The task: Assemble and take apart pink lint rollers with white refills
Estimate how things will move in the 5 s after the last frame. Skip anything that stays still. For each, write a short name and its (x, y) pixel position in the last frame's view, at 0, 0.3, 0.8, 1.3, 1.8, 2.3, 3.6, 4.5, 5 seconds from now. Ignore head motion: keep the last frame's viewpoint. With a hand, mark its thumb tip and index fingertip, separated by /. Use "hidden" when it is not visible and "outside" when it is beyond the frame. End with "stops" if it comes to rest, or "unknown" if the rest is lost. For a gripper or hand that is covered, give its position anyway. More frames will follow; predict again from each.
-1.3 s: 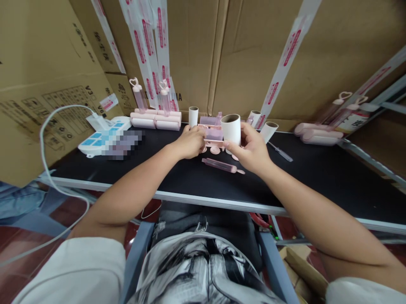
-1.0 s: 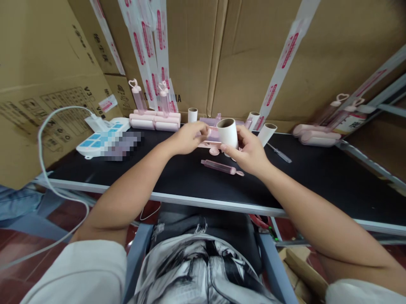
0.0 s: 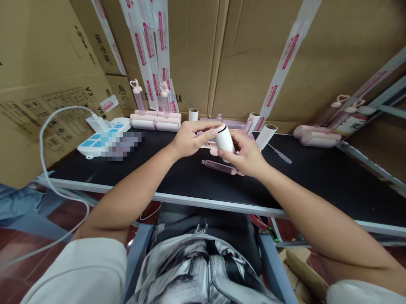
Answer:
white lint refill roll: (225, 140) (225, 140) (227, 140) (237, 130) (237, 131) (240, 134) (237, 132) (233, 133) (232, 139)
round pink end cap: (221, 127) (221, 128) (224, 126) (238, 115) (238, 115) (250, 116) (261, 132) (255, 132) (250, 140)
round pink end cap: (214, 152) (214, 152) (214, 152) hidden hidden hidden (210, 131) (211, 134) (210, 136)
left hand: (219, 133)/(223, 127) (220, 134)/(225, 127) (221, 142)/(229, 125) (216, 153)/(218, 157) (210, 160)/(211, 155) (207, 163)/(209, 153) (215, 125)/(206, 130) (216, 122)/(209, 136) (220, 123)/(211, 137)
right hand: (218, 152)/(218, 135) (218, 151)/(219, 134) (219, 150)/(221, 133) (227, 140)/(233, 125) (226, 141)/(233, 126) (230, 142)/(251, 110) (231, 141)/(250, 124) (237, 140)/(243, 120) (248, 142)/(233, 120)

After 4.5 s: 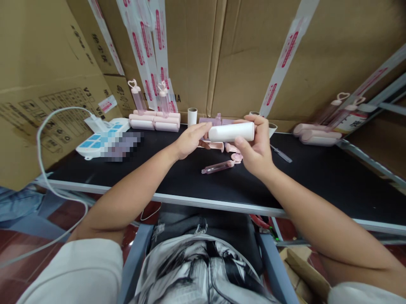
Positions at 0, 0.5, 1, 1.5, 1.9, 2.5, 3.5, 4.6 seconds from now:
white lint refill roll: (232, 133) (230, 138) (233, 140) (238, 135) (238, 133) (232, 140) (223, 151) (224, 157)
round pink end cap: (254, 131) (249, 140) (247, 141) (251, 135) (255, 131) (247, 126) hidden hidden
round pink end cap: (209, 133) (208, 136) (214, 138) (221, 134) (218, 135) (217, 155) hidden hidden
pink roller frame: (211, 145) (211, 145) (211, 145) (202, 147) (189, 153) (203, 137) (210, 138) (216, 144)
left hand: (215, 122)/(208, 136) (219, 123)/(209, 137) (216, 127)/(209, 139) (202, 141)/(189, 149) (190, 157)/(190, 154) (211, 115)/(213, 121) (229, 141)/(223, 120) (236, 155)/(232, 139)
right hand: (236, 140)/(242, 119) (247, 141)/(232, 120) (244, 143)/(232, 123) (247, 136)/(235, 123) (256, 128)/(236, 123) (250, 116)/(218, 132) (232, 128)/(211, 140) (228, 137)/(216, 145)

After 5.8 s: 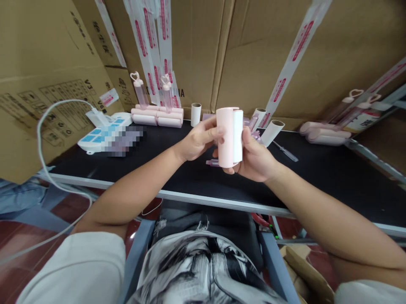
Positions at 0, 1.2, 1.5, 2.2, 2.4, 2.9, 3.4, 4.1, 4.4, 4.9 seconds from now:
white lint refill roll: (237, 137) (200, 131) (201, 132) (204, 133) (205, 133) (208, 133) (209, 134) (208, 138) (194, 158) (193, 162)
pink roller frame: (226, 138) (207, 135) (209, 136) (211, 139) (211, 139) (211, 144) (211, 145) (213, 146) (206, 162) (205, 165)
translucent handle with heart loop: (214, 163) (224, 147) (225, 149) (225, 150) (225, 151) (224, 153) (224, 153) (225, 154) (221, 170) (220, 172)
translucent purple roller cover: (223, 133) (223, 133) (223, 133) (223, 133) (223, 133) (223, 133) (223, 133) (223, 133) (223, 133) (215, 136)
left hand: (227, 124)/(234, 120) (223, 121)/(214, 118) (224, 121)/(215, 119) (228, 127)/(216, 124) (230, 128)/(216, 124) (231, 135)/(217, 128) (232, 137)/(218, 130) (232, 129)/(220, 131) (211, 120)/(212, 121) (212, 144)/(215, 130)
right hand: (241, 125)/(214, 145) (222, 151)/(218, 149) (222, 150)/(215, 152) (222, 149)/(215, 151) (222, 149)/(215, 152) (220, 150)/(216, 156) (220, 150)/(217, 158) (220, 149)/(222, 162) (212, 169)/(210, 170) (214, 177)/(207, 172)

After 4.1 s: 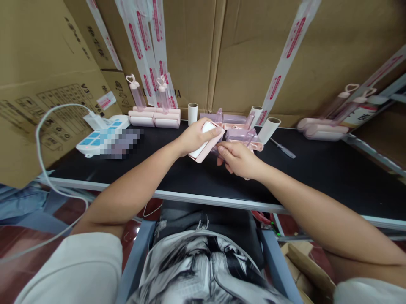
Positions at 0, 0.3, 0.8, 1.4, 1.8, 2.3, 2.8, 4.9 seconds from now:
white lint refill roll: (204, 137) (191, 158) (189, 162) (213, 121) (214, 121) (214, 121) (218, 123) hidden
pink roller frame: (209, 145) (203, 161) (201, 164) (220, 130) (221, 129) (221, 129) (220, 133) (169, 123)
translucent handle with heart loop: (220, 152) (218, 168) (216, 171) (234, 152) (235, 153) (233, 153) (230, 159) (161, 100)
translucent purple roller cover: (218, 132) (218, 132) (210, 135) (205, 105) (211, 109) (212, 111) (216, 121) (167, 130)
left hand: (226, 127)/(216, 129) (206, 119)/(208, 120) (209, 143)/(212, 129) (196, 110)/(197, 105) (203, 116)/(201, 107) (206, 122)/(207, 107) (213, 131)/(217, 117) (169, 110)/(165, 111)
right hand: (216, 148)/(219, 160) (208, 168)/(206, 169) (209, 175)/(204, 171) (219, 139)/(222, 143) (218, 139)/(221, 142) (216, 140)/(221, 142) (214, 141)/(220, 145) (222, 138)/(212, 145)

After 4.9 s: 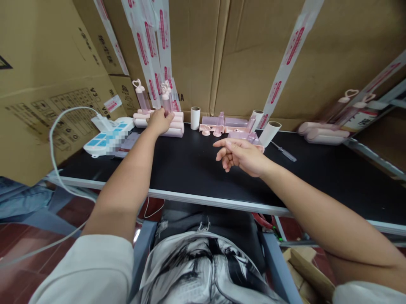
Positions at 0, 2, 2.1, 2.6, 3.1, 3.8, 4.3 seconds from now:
pink roller frame: (173, 126) (164, 125) stops
translucent handle with heart loop: (251, 139) (251, 139) (251, 139) (251, 139) (251, 139) (253, 141) (243, 136)
left hand: (173, 114)/(169, 114) (144, 147)/(134, 141) (143, 148)/(134, 142) (206, 127)/(208, 125) (211, 136)/(213, 134) (226, 145)/(229, 139) (234, 149)/(244, 129)
right hand: (224, 141)/(215, 147) (218, 149)/(213, 151) (218, 148)/(213, 151) (214, 179)/(217, 177) (260, 147)/(260, 149) (248, 138)/(249, 136) (250, 118)/(254, 127)

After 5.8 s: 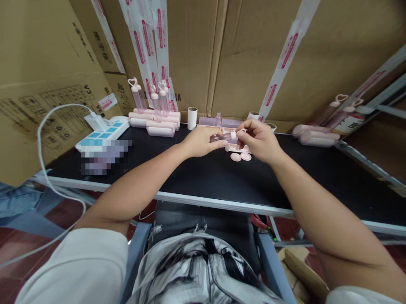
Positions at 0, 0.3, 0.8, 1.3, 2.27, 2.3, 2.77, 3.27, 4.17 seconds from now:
translucent handle with heart loop: (224, 137) (224, 137) (223, 138) (220, 144) (213, 148) (213, 148) (222, 138) (220, 125) (195, 160)
left hand: (225, 143)/(222, 143) (226, 145)/(221, 142) (225, 146)/(222, 142) (225, 153)/(214, 152) (220, 155)/(213, 151) (220, 155)/(213, 151) (226, 148)/(226, 134) (227, 122)/(216, 120) (207, 149)/(199, 147)
right hand: (231, 133)/(239, 134) (232, 136)/(239, 135) (230, 139)/(233, 137) (227, 148)/(224, 143) (222, 150)/(222, 149) (221, 150)/(222, 150) (235, 134)/(238, 138) (246, 121)/(248, 129) (265, 127)/(274, 116)

